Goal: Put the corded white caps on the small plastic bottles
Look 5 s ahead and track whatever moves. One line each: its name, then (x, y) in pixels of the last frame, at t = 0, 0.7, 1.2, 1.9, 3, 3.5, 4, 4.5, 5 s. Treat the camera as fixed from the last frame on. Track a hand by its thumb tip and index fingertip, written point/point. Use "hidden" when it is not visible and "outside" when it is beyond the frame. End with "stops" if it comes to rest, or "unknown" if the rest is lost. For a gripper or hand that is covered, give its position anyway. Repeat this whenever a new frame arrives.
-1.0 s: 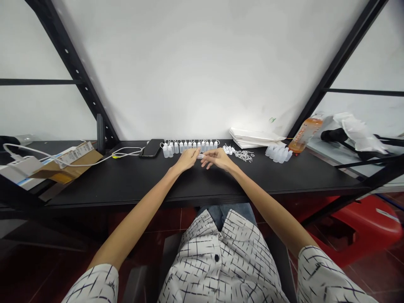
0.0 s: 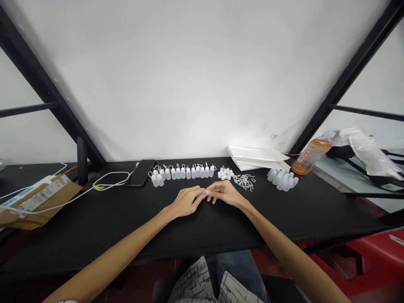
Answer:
small translucent plastic bottle: (203, 194) (204, 190) (200, 192) (198, 191) (199, 188) (199, 187) (199, 189) (199, 189) (196, 187)
left hand: (204, 193)/(206, 195) (203, 193)/(205, 188) (202, 193)/(204, 189) (202, 193)/(204, 189) (203, 191)/(204, 183) (202, 190)/(204, 184) (203, 192)/(204, 189) (203, 191)/(204, 184) (200, 188)/(200, 183)
right hand: (208, 194)/(205, 191) (207, 192)/(207, 190) (205, 194)/(204, 190) (203, 195)/(203, 190) (205, 193)/(206, 187) (206, 190)/(204, 185) (204, 194)/(204, 190) (203, 191)/(204, 189) (227, 173)/(225, 173)

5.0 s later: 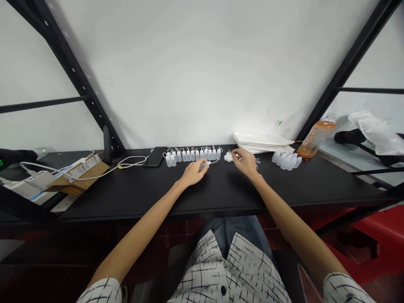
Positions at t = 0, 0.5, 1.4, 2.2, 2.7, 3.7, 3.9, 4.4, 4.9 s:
white nozzle cap: hidden hidden hidden (229, 164) (229, 165) (219, 158) (225, 159) (214, 165) (214, 165)
right hand: (233, 154)/(230, 155) (239, 156)/(235, 155) (236, 158)/(233, 158) (231, 162)/(229, 163) (230, 162)/(228, 163) (221, 156)/(222, 159) (224, 154)/(225, 156) (215, 164)/(215, 165) (213, 168)/(213, 164)

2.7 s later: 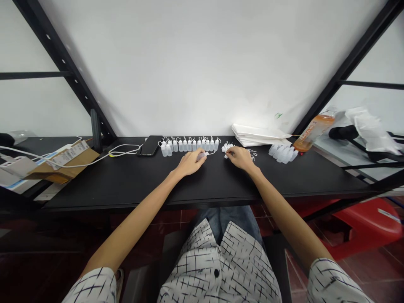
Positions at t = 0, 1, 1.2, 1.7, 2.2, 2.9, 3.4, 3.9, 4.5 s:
white nozzle cap: (226, 157) (217, 149) (223, 150) (212, 156) stops
right hand: (228, 154)/(226, 155) (219, 147)/(220, 150) (223, 145)/(223, 147) (213, 155)/(213, 155) (211, 158)/(211, 155) (211, 154)/(218, 166) (211, 157)/(211, 158) (211, 156)/(212, 157) (211, 156)/(214, 162)

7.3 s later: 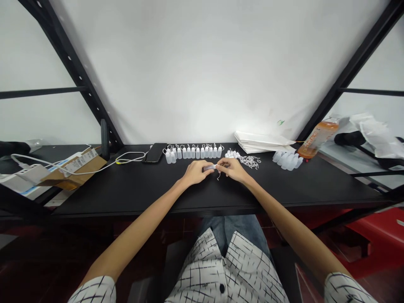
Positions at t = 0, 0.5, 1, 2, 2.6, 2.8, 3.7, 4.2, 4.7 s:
thin white cap cord: (219, 175) (217, 176) (218, 175) (218, 174) (214, 162) (215, 162) stops
white nozzle cap: (215, 167) (215, 167) (214, 166) (214, 166) (208, 160) (210, 163) stops
left hand: (212, 170)/(214, 167) (212, 170)/(214, 170) (212, 169)/(214, 167) (212, 169)/(214, 167) (206, 166)/(207, 160) (208, 167)/(210, 163) (208, 168)/(211, 167) stops
right hand: (216, 166)/(217, 169) (215, 165)/(218, 171) (215, 165)/(216, 168) (215, 165)/(216, 168) (217, 164)/(217, 162) (219, 161)/(219, 160) (217, 163)/(215, 162) (217, 164)/(218, 162) (219, 162)/(218, 161)

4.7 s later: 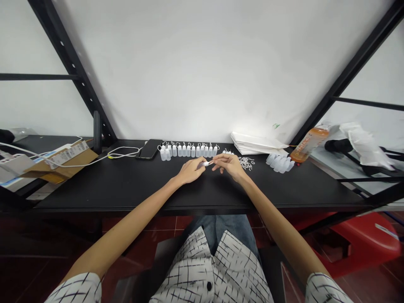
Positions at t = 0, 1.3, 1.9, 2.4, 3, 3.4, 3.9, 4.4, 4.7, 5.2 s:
small translucent plastic bottle: (201, 165) (202, 167) (202, 167) (201, 166) (202, 166) (191, 162) (178, 155) (173, 155) stops
white nozzle cap: (206, 163) (207, 164) (206, 164) (206, 163) (207, 163) (194, 157) (178, 150) (173, 150) stops
left hand: (203, 167)/(207, 165) (205, 167)/(208, 164) (205, 167)/(208, 167) (206, 166)/(209, 165) (207, 166)/(207, 166) (196, 163)/(188, 167) (177, 162)/(167, 168) stops
right hand: (213, 161)/(213, 160) (212, 163)/(212, 163) (210, 165)/(210, 165) (212, 161)/(210, 162) (210, 160)/(210, 161) (197, 153)/(197, 155) (180, 148)/(177, 149) (175, 147)/(173, 149) stops

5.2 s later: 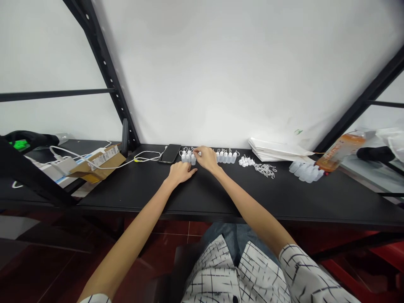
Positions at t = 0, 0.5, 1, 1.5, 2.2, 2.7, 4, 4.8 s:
bunch of uncapped plastic bottles: (306, 172) (306, 172) (306, 172) (307, 172) (304, 170) (292, 169) stops
left hand: (196, 169)/(188, 173) (197, 169)/(188, 174) (220, 171)/(211, 178) (226, 173)/(218, 177) stops
right hand: (195, 152)/(192, 152) (212, 149)/(207, 147) (293, 158)/(293, 157) (333, 158)/(322, 159) (312, 156)/(304, 161) (297, 156)/(291, 159) (281, 163)/(280, 162) (285, 156)/(283, 154)

